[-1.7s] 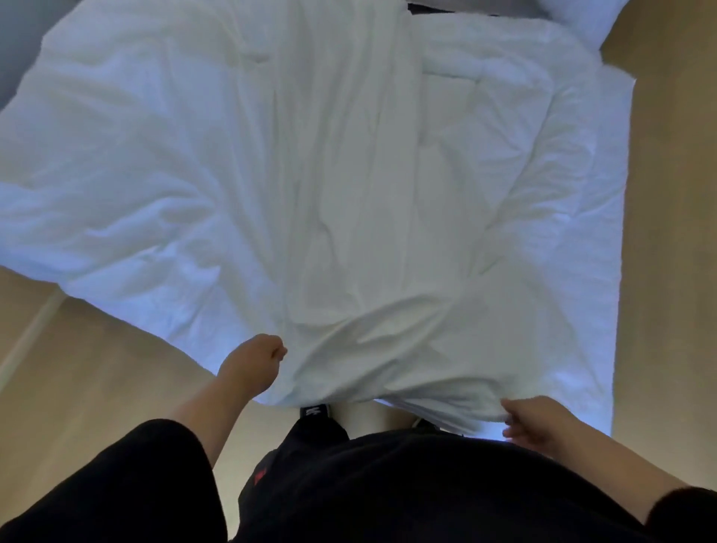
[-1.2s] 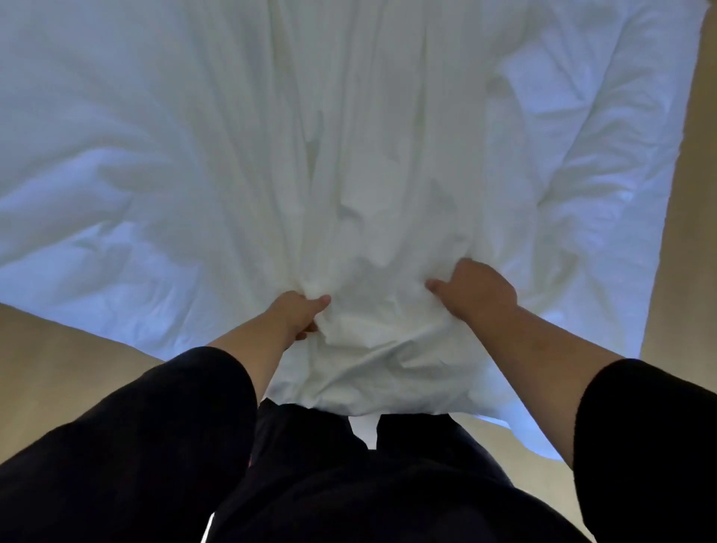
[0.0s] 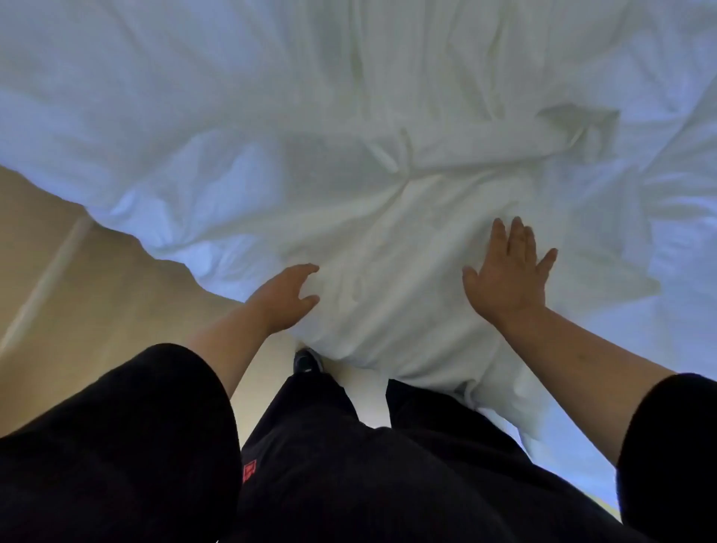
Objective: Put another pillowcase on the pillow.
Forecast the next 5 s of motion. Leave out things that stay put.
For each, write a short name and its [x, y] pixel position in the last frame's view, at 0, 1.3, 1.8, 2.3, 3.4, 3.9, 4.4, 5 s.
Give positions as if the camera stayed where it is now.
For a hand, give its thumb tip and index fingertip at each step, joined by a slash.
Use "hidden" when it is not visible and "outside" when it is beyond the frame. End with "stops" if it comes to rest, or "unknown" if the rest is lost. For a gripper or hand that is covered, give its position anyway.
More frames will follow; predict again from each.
white duvet cover: [347, 179] [242, 28] [242, 28] [236, 93] [200, 108] [177, 126] [211, 130] [193, 141]
left hand: [318, 295]/[316, 266] outside outside outside outside outside outside outside
right hand: [468, 266]/[504, 222] outside outside outside/[22, 97] outside/[5, 166] [1, 137]/[12, 109] [5, 129]/[13, 116] [15, 149]/[24, 124]

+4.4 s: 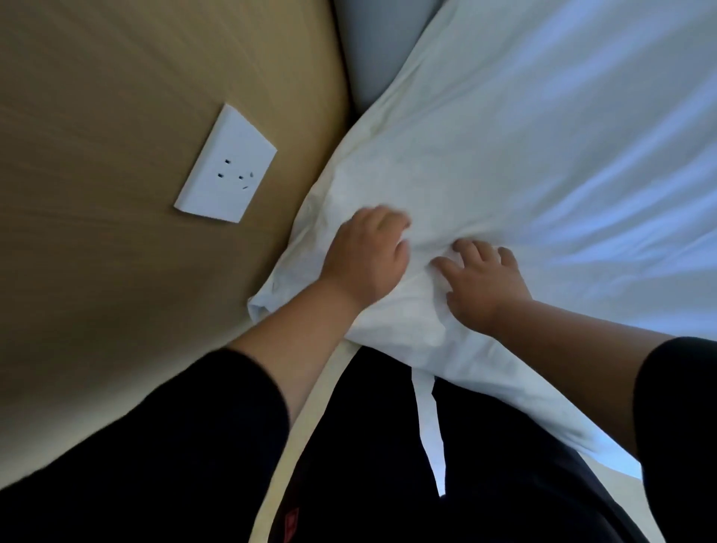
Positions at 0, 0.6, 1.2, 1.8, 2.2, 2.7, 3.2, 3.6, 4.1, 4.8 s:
white duvet cover: [527, 190] [520, 216] [536, 249] [606, 278] outside outside outside outside outside outside
left hand: [405, 242]/[404, 234] [309, 305]/[299, 312] [453, 343]/[465, 283] [583, 430]/[618, 382] outside outside outside outside outside outside
right hand: [450, 291]/[436, 258] [449, 315]/[445, 266] [619, 471]/[669, 445] outside outside outside outside outside outside outside

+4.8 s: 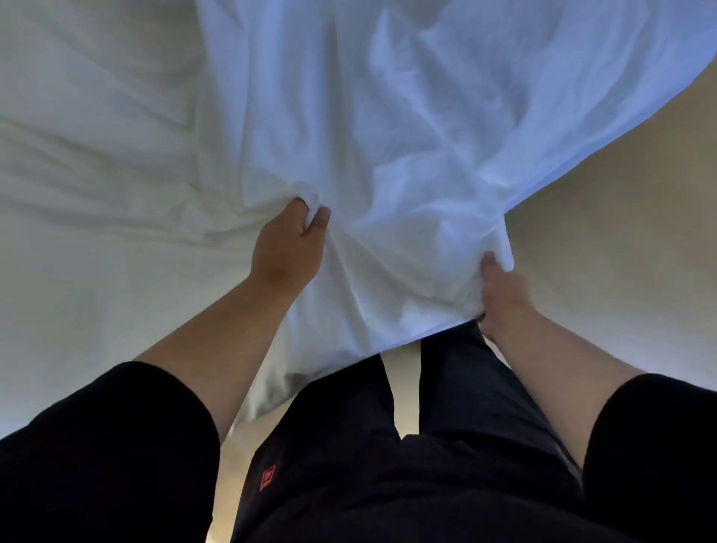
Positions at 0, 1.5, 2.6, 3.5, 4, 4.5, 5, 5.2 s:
white duvet cover: [280, 168] [338, 154] outside outside outside hidden outside outside
left hand: [320, 209]/[305, 234] [407, 233]/[395, 232] outside/[312, 102] outside/[370, 50] outside outside outside outside
right hand: [482, 246]/[474, 272] [413, 238]/[407, 236] [231, 154]/[282, 236] outside [633, 146]/[706, 168] outside outside outside

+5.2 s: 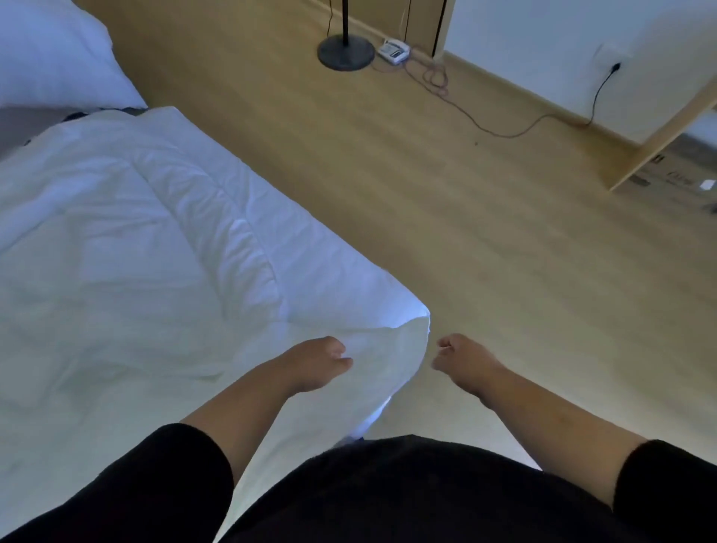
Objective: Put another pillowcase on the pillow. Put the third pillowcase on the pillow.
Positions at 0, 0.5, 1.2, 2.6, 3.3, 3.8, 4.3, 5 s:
left hand: [351, 358]/[344, 346] [474, 243]/[464, 250] [574, 118]/[559, 124] outside outside outside outside outside
right hand: [434, 360]/[435, 344] [541, 274]/[539, 268] [639, 120]/[630, 121] outside outside outside outside outside

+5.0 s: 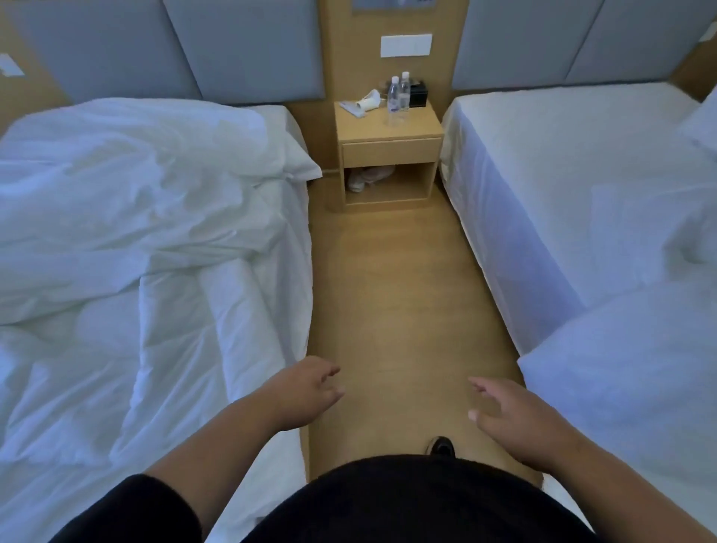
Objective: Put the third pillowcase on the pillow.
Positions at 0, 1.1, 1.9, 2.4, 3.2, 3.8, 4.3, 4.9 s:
white duvet cover: [146, 196] [146, 196] [184, 178] [178, 196] [125, 184] [108, 148] [158, 161] [173, 183]
left hand: [345, 384]/[341, 362] [234, 194]/[233, 199] [259, 204]/[220, 207] [236, 243]/[241, 244] [198, 207]/[192, 226] [181, 197]/[151, 202] [222, 196]/[196, 198] [193, 210]/[179, 218]
right hand: [471, 409]/[468, 374] [294, 168]/[289, 166] [238, 182]/[244, 183] [229, 199]/[225, 199] [209, 241]/[211, 249] [220, 184]/[217, 183] [233, 185]/[211, 162] [223, 162]/[217, 161]

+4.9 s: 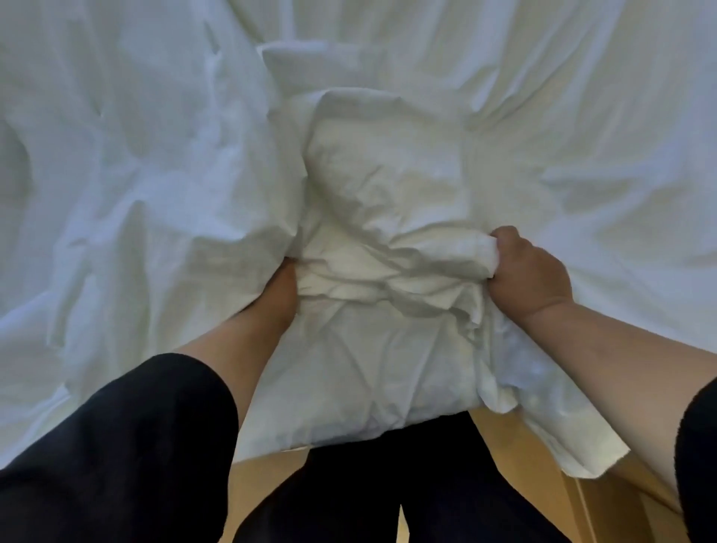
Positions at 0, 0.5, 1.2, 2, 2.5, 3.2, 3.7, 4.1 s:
white duvet cover: [358, 190] outside hidden hidden hidden hidden hidden hidden
left hand: [310, 261]/[293, 234] outside unknown

